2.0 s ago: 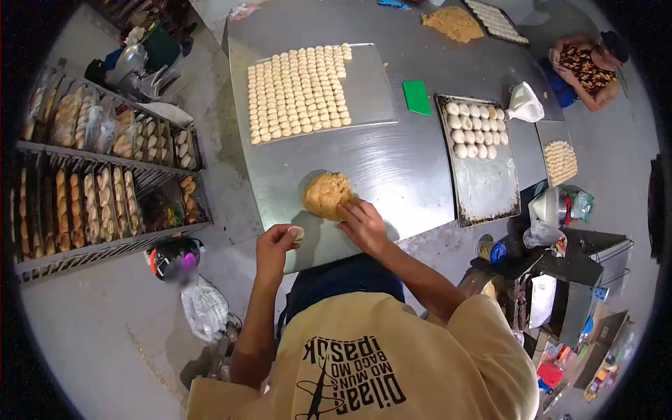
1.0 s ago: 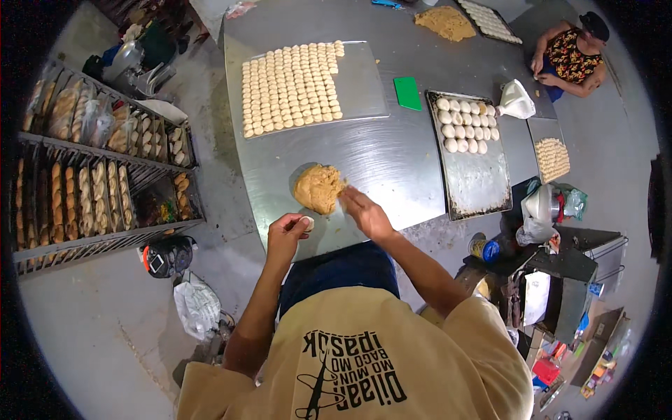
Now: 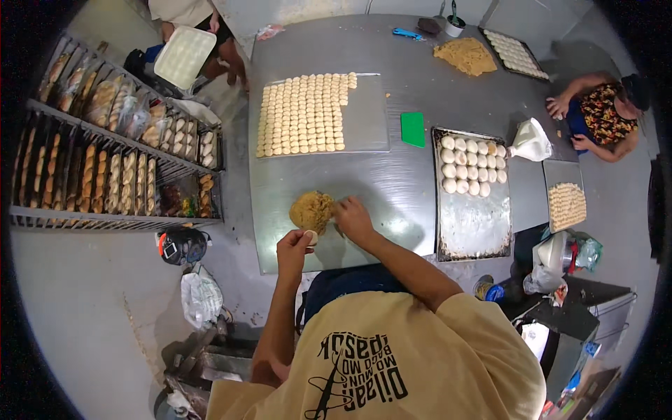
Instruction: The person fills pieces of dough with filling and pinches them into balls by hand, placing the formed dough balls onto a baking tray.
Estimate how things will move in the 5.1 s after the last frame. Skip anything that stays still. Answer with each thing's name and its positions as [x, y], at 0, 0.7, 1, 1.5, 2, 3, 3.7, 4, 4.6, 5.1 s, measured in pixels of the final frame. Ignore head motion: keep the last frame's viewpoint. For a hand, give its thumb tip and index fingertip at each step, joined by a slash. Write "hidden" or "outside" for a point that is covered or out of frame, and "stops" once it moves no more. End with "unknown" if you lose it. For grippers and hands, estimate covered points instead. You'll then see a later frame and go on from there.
white dough piece: [312, 238] [339, 220] [354, 213] [375, 214] [395, 198] [390, 185] [370, 202] [372, 203] [386, 207] [384, 212]
small lump of brown filling: [370, 203] [400, 198] [414, 195] [417, 195] [419, 195] [392, 183] [371, 201] [372, 202] [388, 209] [387, 215]
left hand: [308, 233]/[310, 234] [339, 213]/[339, 214] [354, 205]/[355, 205] [377, 208]/[377, 207] [396, 193]/[396, 191] [390, 189]/[389, 178] [370, 209]/[374, 198] [369, 209]/[374, 199] [386, 206]/[385, 194] [385, 208]/[388, 198]
right hand: [339, 219]/[334, 205] [379, 163]/[381, 181] [421, 180]/[411, 180] [435, 173]/[424, 194] [418, 204]/[421, 184] [397, 188]/[389, 183] [375, 211]/[371, 197] [377, 207]/[377, 196] [388, 207]/[389, 197] [388, 203]/[385, 194]

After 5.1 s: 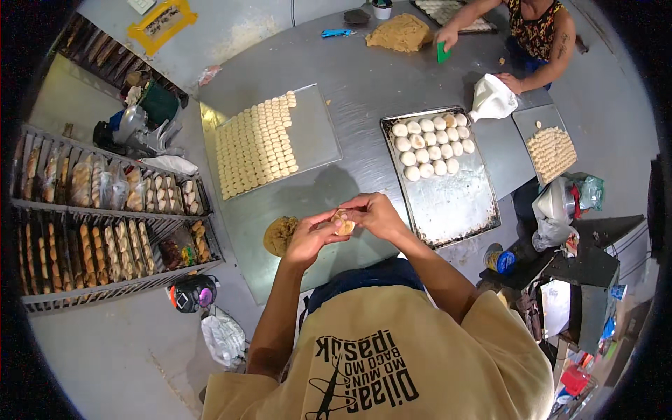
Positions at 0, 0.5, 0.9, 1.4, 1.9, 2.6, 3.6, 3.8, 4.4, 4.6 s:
white dough piece: [343, 224] [343, 219] [343, 215] [345, 218] [344, 216] [343, 215] [360, 212] [350, 214] [469, 167] [463, 162]
left hand: [339, 221]/[343, 209] [336, 220]/[338, 213] [340, 216]/[344, 210] [342, 213]/[345, 212] [343, 215]/[342, 211] [347, 215]/[346, 209] [306, 249]/[309, 241] [318, 247]/[321, 240] [386, 208]/[390, 204] [398, 203]/[400, 200]
right hand: [342, 214]/[340, 205] [342, 223]/[337, 209] [346, 221]/[343, 208] [348, 215]/[345, 209] [347, 214]/[346, 210] [352, 218]/[341, 193] [353, 184]/[358, 164] [355, 216]/[352, 202] [464, 170]/[470, 162] [469, 169]/[471, 163]

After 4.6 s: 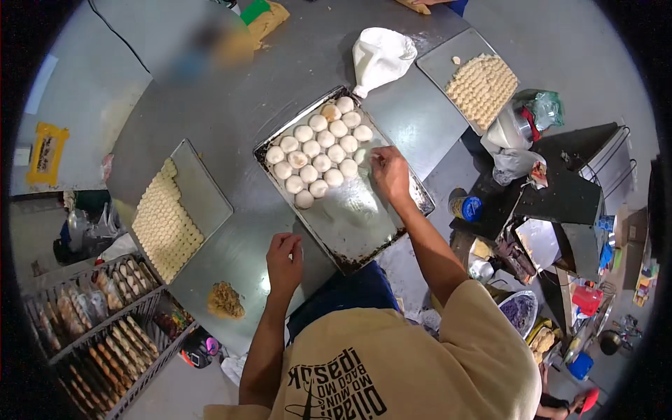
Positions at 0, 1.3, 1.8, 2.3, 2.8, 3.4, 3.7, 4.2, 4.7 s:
white dough piece: hidden [176, 170] [181, 240] [207, 301] [210, 345] [214, 339] [219, 340] [216, 326] [226, 302]
small lump of brown filling: hidden hidden hidden hidden hidden [241, 296] [245, 295] [251, 292] [256, 275]
left hand: [297, 243]/[299, 238] [209, 292]/[210, 289] [179, 250]/[181, 240] [196, 297]/[203, 288] [209, 348]/[209, 340] [213, 341]/[213, 334] [217, 340]/[218, 333] [214, 326]/[216, 320] [224, 302]/[225, 295]
right hand: [372, 162]/[374, 152] [181, 173]/[178, 169] [186, 240]/[182, 236] [207, 300]/[197, 299] [235, 295]/[216, 286] [245, 300]/[239, 292] [244, 305]/[231, 299] [250, 292]/[248, 289] [238, 265]/[242, 265]

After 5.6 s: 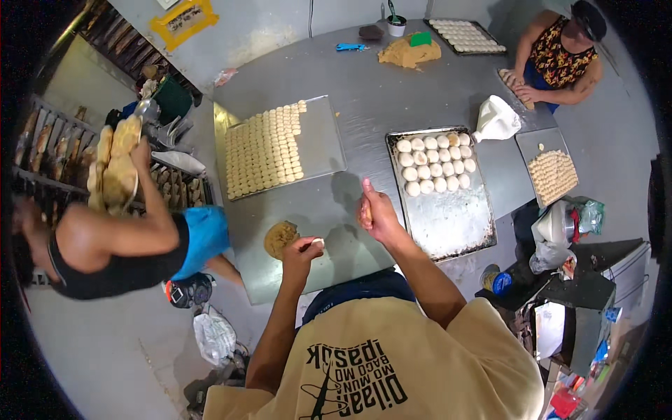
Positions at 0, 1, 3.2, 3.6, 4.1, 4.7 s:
white dough piece: [318, 243] [325, 228] [320, 231] [326, 240] [332, 233] [343, 229]
left hand: [319, 244]/[320, 241] [325, 229]/[329, 220] [314, 238]/[321, 229] [317, 246]/[324, 235] [332, 233]/[336, 225] [340, 227]/[340, 227]
right hand: [369, 182]/[365, 205] [333, 237]/[329, 222] [322, 241]/[317, 228] [329, 244]/[321, 228] [340, 233]/[334, 223] [344, 231]/[343, 224]

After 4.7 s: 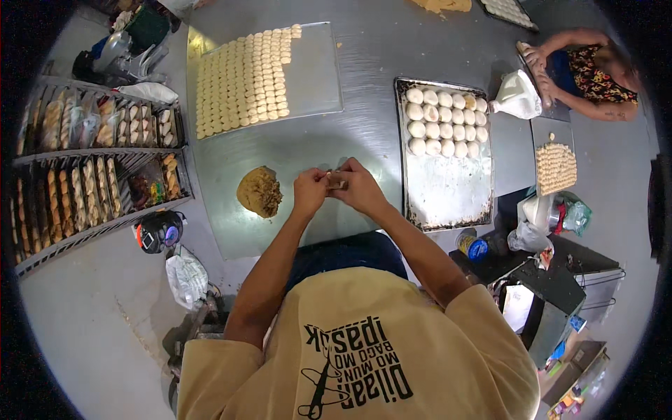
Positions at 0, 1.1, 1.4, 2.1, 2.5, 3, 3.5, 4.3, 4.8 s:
white dough piece: [333, 181] [342, 177] [338, 181] hidden hidden [408, 200] [487, 155] stops
left hand: [329, 177]/[329, 176] [339, 185]/[341, 175] [339, 185]/[340, 175] [315, 204]/[322, 192] [304, 214]/[308, 206] [362, 186]/[367, 183] [375, 198]/[379, 195] [362, 204]/[363, 199] [305, 207]/[303, 202]
right hand: [335, 185]/[334, 175] [347, 181]/[340, 159] [346, 187]/[341, 161] [322, 153]/[332, 127] [344, 190]/[341, 173] [403, 206]/[407, 195] [485, 163]/[491, 156] [485, 147]/[486, 140] [319, 55]/[319, 50]

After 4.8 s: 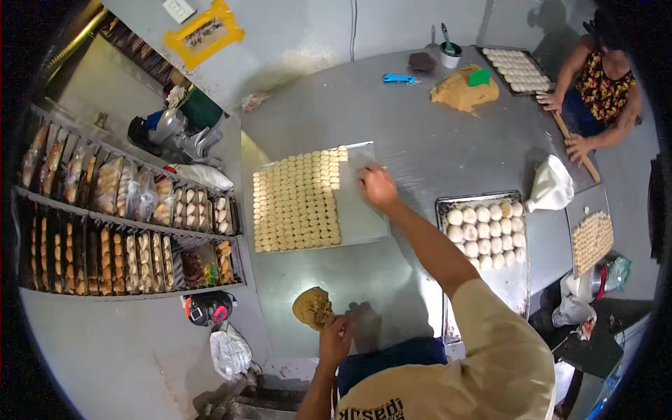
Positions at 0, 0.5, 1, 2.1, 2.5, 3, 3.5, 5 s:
white dough piece: hidden [348, 178] [342, 277] [295, 352] [303, 346] [307, 330] [307, 318] [359, 316]
left hand: [354, 324]/[352, 320] [346, 322]/[345, 319] [334, 277]/[343, 268] [295, 354]/[294, 342] [305, 348]/[303, 339] [307, 329]/[307, 321] [309, 316]/[309, 309] [360, 317]/[364, 306]
right hand: [366, 179]/[366, 173] [356, 174]/[357, 173] [348, 277]/[346, 258] [328, 305]/[313, 290] [325, 306]/[317, 296] [346, 286]/[346, 276] [346, 301]/[337, 288] [400, 287]/[396, 297]

